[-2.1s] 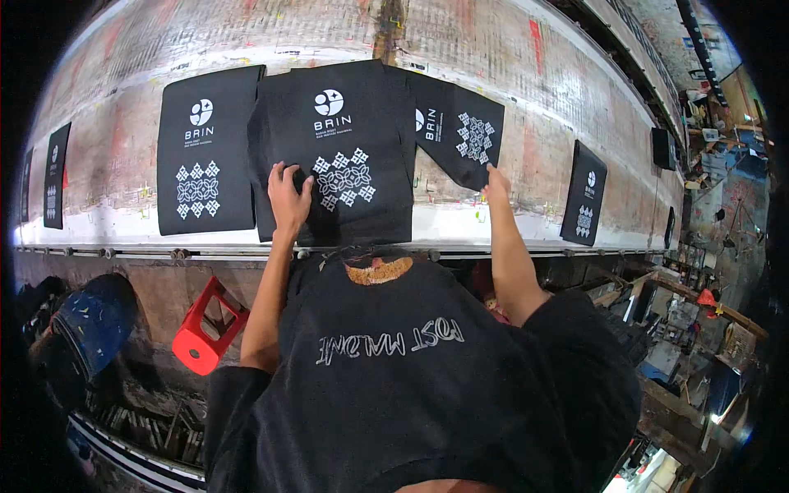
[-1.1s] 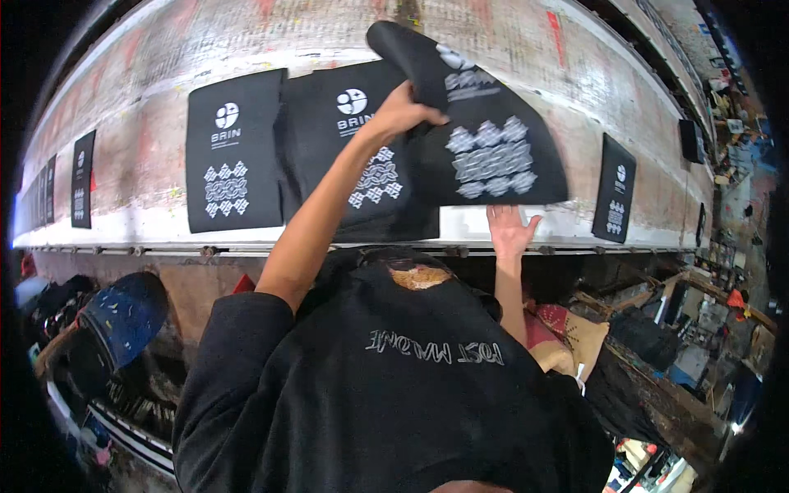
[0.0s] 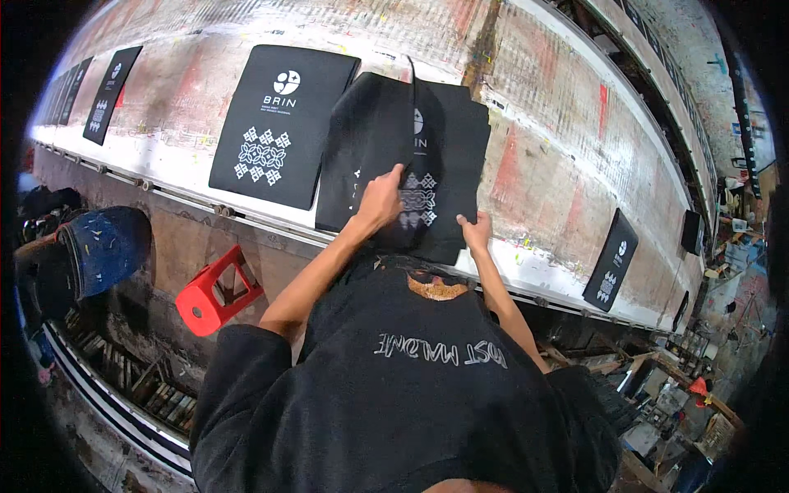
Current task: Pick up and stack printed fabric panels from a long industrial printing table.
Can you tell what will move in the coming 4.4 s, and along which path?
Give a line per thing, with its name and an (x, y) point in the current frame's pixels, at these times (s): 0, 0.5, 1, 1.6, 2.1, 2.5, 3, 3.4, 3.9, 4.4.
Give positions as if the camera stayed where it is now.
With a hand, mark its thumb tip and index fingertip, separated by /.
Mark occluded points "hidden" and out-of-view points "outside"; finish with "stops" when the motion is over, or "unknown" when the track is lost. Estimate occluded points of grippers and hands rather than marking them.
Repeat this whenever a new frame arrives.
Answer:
stack of black printed fabric panels: (401, 166) (412, 171) (406, 170) (392, 162) (415, 174) (439, 181) (555, 172) (622, 255) (580, 234) (575, 247)
left hand: (395, 193)/(394, 169) (370, 188)/(353, 176) (400, 193)/(391, 186) (339, 189)/(315, 183) (360, 195)/(353, 188) (377, 178)/(371, 177) (457, 183)/(450, 165) (532, 214)/(524, 188) (495, 182)/(486, 166) unknown
right hand: (460, 216)/(477, 213) (455, 233)/(465, 233) (453, 229)/(457, 220) (434, 208)/(450, 206) (457, 216)/(462, 209) (464, 212)/(463, 214) (524, 218)/(530, 209) (571, 232)/(574, 222) (565, 216)/(570, 208) (714, 199)/(726, 196)

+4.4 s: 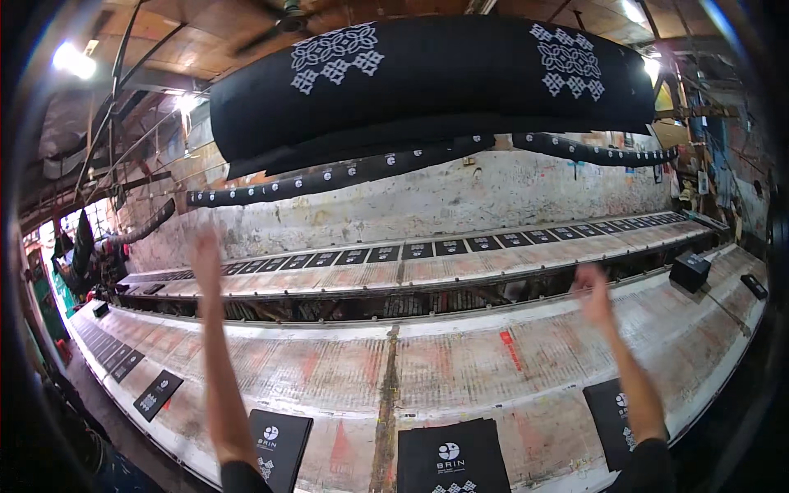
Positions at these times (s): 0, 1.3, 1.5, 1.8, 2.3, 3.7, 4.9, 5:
stack of black printed fabric panels: (451, 462) (451, 462) (451, 462) (451, 462) (451, 462) (454, 469) (460, 479) (460, 478)
bunch of black printed fabric panels: (333, 92) (354, 93) (377, 103) (338, 188) (457, 389) (451, 465) hidden hidden
bunch of black printed fabric panels: (561, 80) (549, 83) (627, 106) (663, 162) (645, 309) hidden hidden hidden
black printed fabric panel: hidden hidden hidden hidden hidden outside (584, 435) (570, 451)
left hand: (214, 239)/(209, 232) (267, 53)/(278, 59) (179, 140)/(190, 136) (203, 243)/(215, 238) (402, 387)/(407, 389) (420, 472)/(417, 472) (426, 492)/(418, 488) (431, 486)/(423, 482)
right hand: (574, 292)/(579, 271) (608, 45)/(600, 44) (660, 73)/(651, 71) (732, 163)/(726, 158) (710, 255)/(706, 248) (481, 469)/(493, 463) (600, 432)/(594, 418) (596, 379)/(593, 371)

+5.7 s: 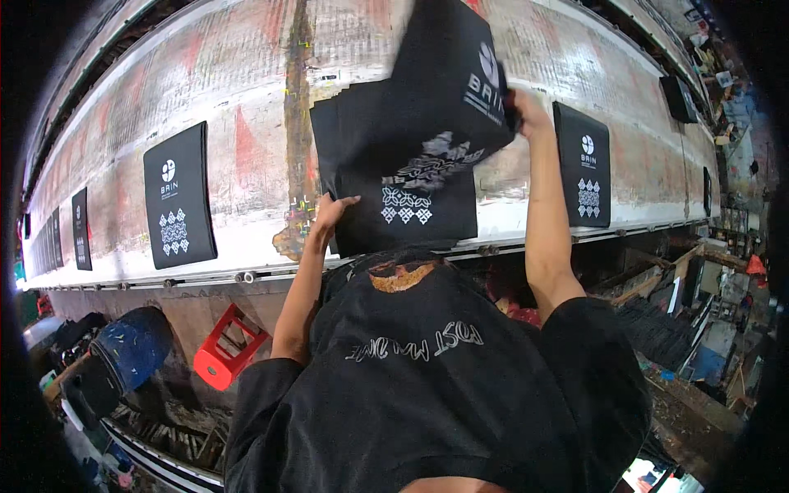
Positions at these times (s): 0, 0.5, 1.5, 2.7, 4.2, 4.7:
stack of black printed fabric panels: (397, 185) (388, 170) (403, 161) (390, 171) (386, 110) (390, 106)
black printed fabric panel: (441, 111) (406, 164) (415, 158) hidden hidden hidden
left hand: (354, 201)/(348, 195) (335, 179)/(350, 186) (368, 183)/(372, 188) (348, 206)/(334, 197) (330, 167)/(319, 157) (324, 157)/(306, 139)
right hand: (498, 94)/(487, 85) (456, 116)/(466, 86) (472, 174)/(469, 177) (446, 208)/(456, 201) (445, 159)/(457, 146) (458, 144)/(469, 134)

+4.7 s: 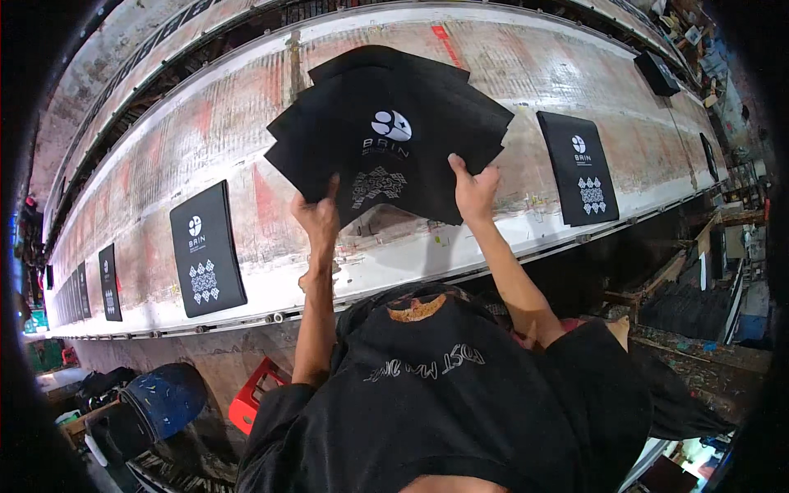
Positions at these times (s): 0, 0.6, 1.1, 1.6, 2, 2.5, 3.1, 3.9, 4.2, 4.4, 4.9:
stack of black printed fabric panels: (387, 138) (381, 143) (383, 145) (383, 153) (377, 123) (387, 139) (383, 149) (391, 158) stops
left hand: (338, 191)/(321, 178) (323, 165)/(309, 154) (335, 175)/(325, 167) (334, 179)/(323, 172) (313, 196)/(308, 186) (326, 176)/(317, 170) (322, 190)/(306, 174) (319, 189)/(302, 176) (321, 193)/(306, 180) (314, 192)/(300, 182) (317, 192)/(291, 167)
right hand: (451, 163)/(460, 153) (450, 168)/(457, 150) (429, 186)/(437, 174) (403, 116)/(376, 101) (453, 60)/(445, 46) (449, 155)/(457, 144) (450, 173)/(455, 160) (455, 177)/(460, 168) (453, 181)/(458, 173) (454, 182)/(458, 177) (447, 182)/(453, 175)

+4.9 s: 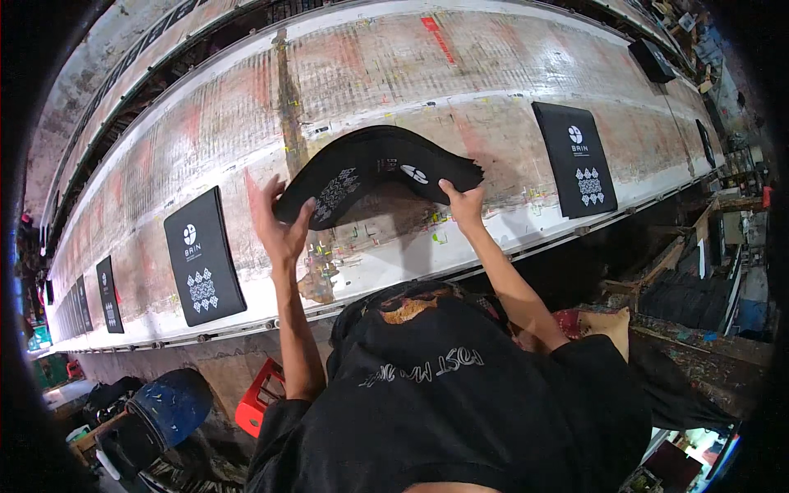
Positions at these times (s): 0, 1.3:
stack of black printed fabric panels: (377, 163) (402, 172)
left hand: (307, 200)/(278, 177) (328, 222)/(327, 203)
right hand: (441, 181)/(446, 173) (427, 94)/(439, 63)

